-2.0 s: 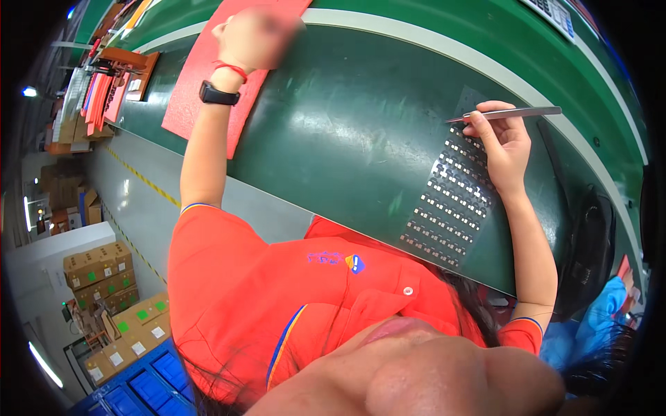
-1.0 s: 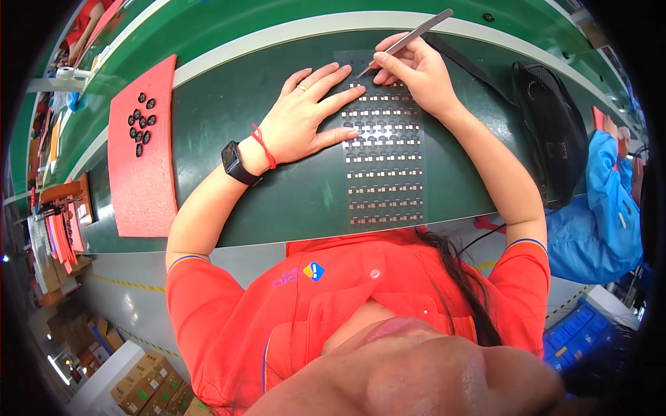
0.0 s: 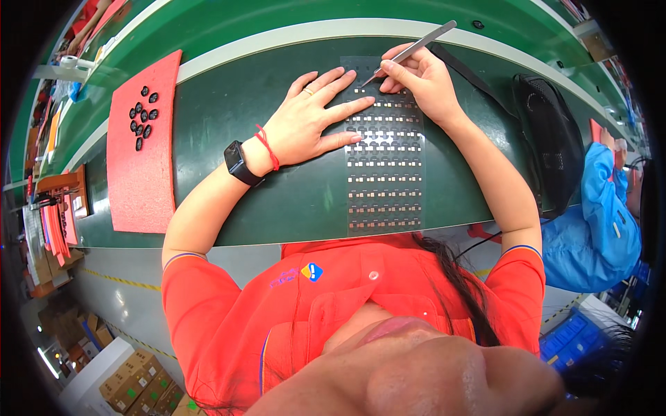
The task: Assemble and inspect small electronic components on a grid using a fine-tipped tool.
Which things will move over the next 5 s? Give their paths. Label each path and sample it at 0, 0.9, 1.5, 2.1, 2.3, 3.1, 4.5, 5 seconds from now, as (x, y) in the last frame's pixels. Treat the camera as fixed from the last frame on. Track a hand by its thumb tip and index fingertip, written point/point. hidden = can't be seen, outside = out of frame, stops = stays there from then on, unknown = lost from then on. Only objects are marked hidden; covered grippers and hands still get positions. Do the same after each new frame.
metal tweezers: (409, 52) (410, 53) (408, 53) (410, 54) (407, 49) (368, 56) (359, 62) (359, 63)
black oval plastic housing: (478, 24) (478, 24) (404, 52) (329, 94) (308, 109) (316, 115) (321, 117) (322, 118)
tiny flex circuit piece: (360, 90) (360, 91) (360, 95) (364, 91) (361, 85) (324, 107) (321, 117) (321, 117)
left hand: (359, 138)/(371, 101) (399, 6)/outside (438, 18)/(440, 15) (309, 113)/(315, 94) (318, 121)/(317, 92) (321, 129)/(319, 93) (317, 132)/(323, 109) (318, 131)/(322, 110)
right hand: (388, 62)/(384, 56) (392, 59)/(388, 55) (390, 61)/(386, 57) (396, 57)/(391, 53) (393, 50)/(387, 48) (351, 65)/(346, 62) (341, 81)/(339, 75) unknown

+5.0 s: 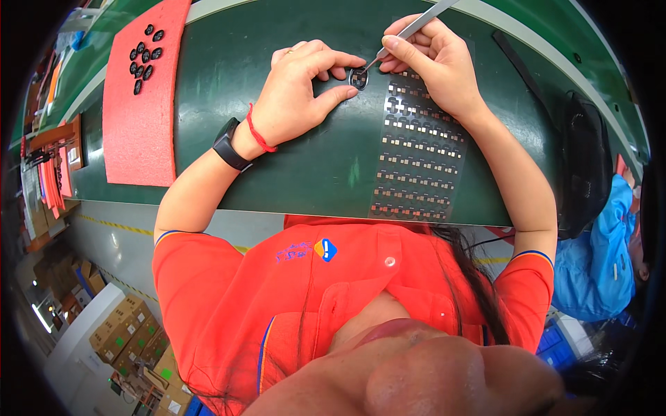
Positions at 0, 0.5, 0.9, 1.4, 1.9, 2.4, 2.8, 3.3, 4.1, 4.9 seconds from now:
metal tweezers: (416, 27) (416, 28) (416, 29) (427, 45) (437, 29) (431, 19) (431, 25) (421, 26) hidden (425, 25)
black oval plastic housing: (359, 78) (357, 77) (358, 77) (356, 77) (178, 58) hidden hidden hidden hidden hidden
left hand: (351, 92)/(361, 69) (351, 93)/(360, 68) (350, 92)/(359, 68) (350, 90)/(357, 69) (182, 60)/(177, 51) (392, 167)/(451, 150) (542, 401)/(549, 401) outside unknown

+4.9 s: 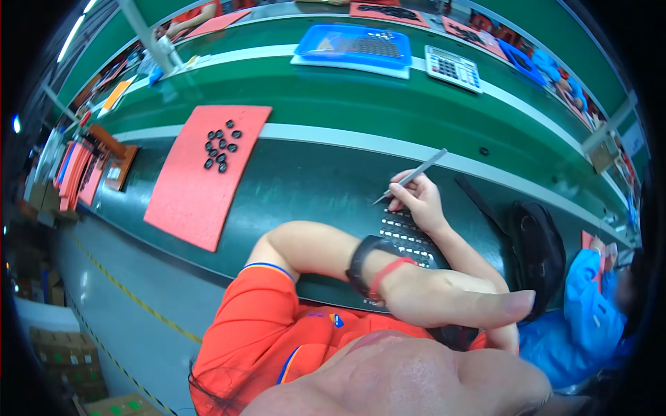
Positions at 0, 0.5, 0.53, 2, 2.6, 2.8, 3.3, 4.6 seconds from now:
metal tweezers: (411, 176) (408, 173) (405, 174) (406, 174) (411, 176) (412, 177) (425, 157) (437, 164)
black oval plastic housing: (484, 151) (484, 151) (484, 151) (484, 151) (484, 151) (484, 151) (484, 151) (367, 187)
left hand: (525, 310)/(498, 384) (140, 327)/(170, 343) (137, 331)/(167, 347) (307, 360)/(304, 334) (235, 409)/(301, 267) (200, 393)/(301, 257) (283, 255)/(337, 202) (369, 191)/(378, 184)

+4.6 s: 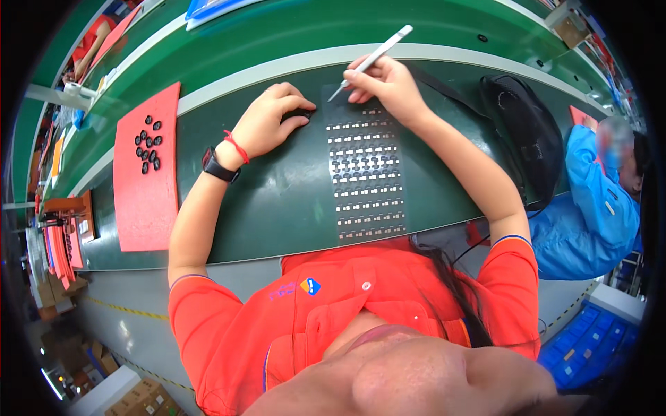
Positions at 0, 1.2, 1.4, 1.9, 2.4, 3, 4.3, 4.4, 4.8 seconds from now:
metal tweezers: (370, 60) (396, 66) (398, 66) (397, 64) (395, 65) (397, 63) (347, 83) (343, 85) (341, 86)
black oval plastic housing: (302, 113) (298, 119) (298, 119) (298, 119) (298, 119) (298, 119) (306, 135) stops
tiny flex circuit piece: hidden (364, 112) (364, 112) (364, 112) (366, 111) (359, 104) (309, 133) stops
right hand: (350, 74)/(348, 69) (382, 82)/(380, 76) (384, 82)/(381, 75) (384, 78)/(380, 72) (382, 82)/(379, 78) (385, 72)/(380, 66) unknown

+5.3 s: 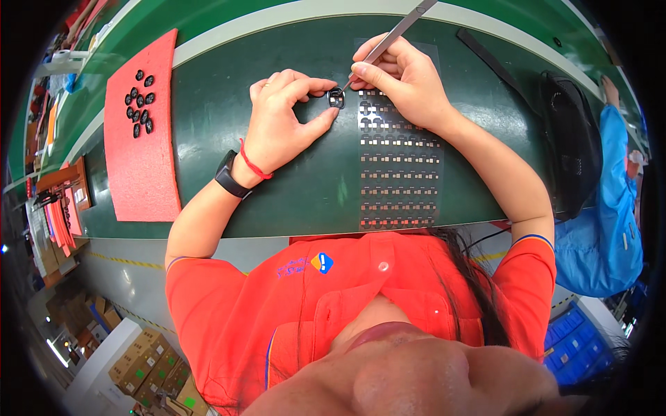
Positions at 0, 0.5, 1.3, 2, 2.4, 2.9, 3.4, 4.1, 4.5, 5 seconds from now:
metal tweezers: (387, 43) (392, 64) (392, 47) (390, 41) (385, 36) (401, 25) (463, 36) (455, 39) stops
black oval plastic housing: (336, 99) (335, 98) (335, 95) (128, 143) (127, 115) (128, 147) stops
black oval plastic housing: outside outside outside outside outside outside outside (361, 30) (349, 53) (333, 85)
left hand: (332, 113)/(332, 91) (331, 113)/(331, 90) (331, 109)/(332, 89) (130, 144)/(123, 143) (133, 122)/(123, 109) (472, 389)/(498, 381) outside (354, 32)/(358, 18) (360, 106)/(370, 79) (408, 123)/(421, 93)
right hand: (358, 68)/(358, 57) (357, 87)/(357, 76) (361, 73)/(357, 65) (364, 61)/(362, 49) (359, 58)/(359, 49) (369, 50)/(369, 40) (441, 42)/(436, 33) (439, 46)/(434, 40) stops

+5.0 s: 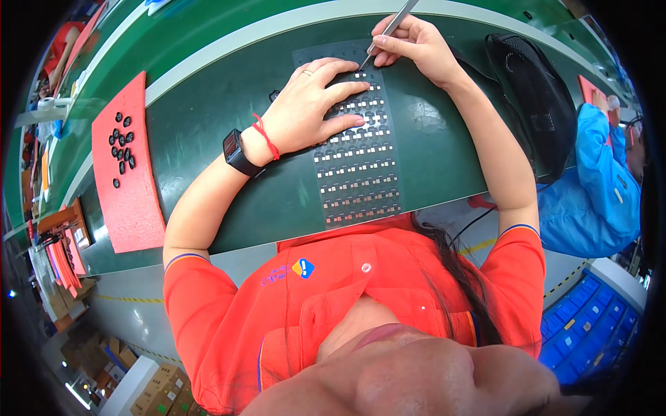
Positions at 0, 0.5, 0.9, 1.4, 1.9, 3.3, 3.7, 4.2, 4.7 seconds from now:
metal tweezers: (390, 30) (390, 30) (390, 29) (392, 23) (324, 36) (320, 56) stops
black oval plastic housing: (275, 96) (275, 96) (275, 96) (275, 96) (275, 96) (283, 109) stops
tiny flex circuit piece: (360, 75) (360, 75) (360, 74) (350, 66) (286, 93) (288, 109) stops
left hand: (358, 118)/(366, 87) (355, 118)/(368, 87) (358, 118)/(367, 89) (293, 108)/(280, 74) (292, 114)/(277, 86) (288, 123)/(292, 99) stops
right hand: (380, 41)/(374, 38) (382, 40)/(376, 36) (382, 41)/(376, 37) (385, 31)/(375, 27) (312, 47)/(307, 44) (306, 72)/(304, 66) (305, 72)/(303, 66) (303, 75)/(301, 69) (306, 81)/(303, 72)

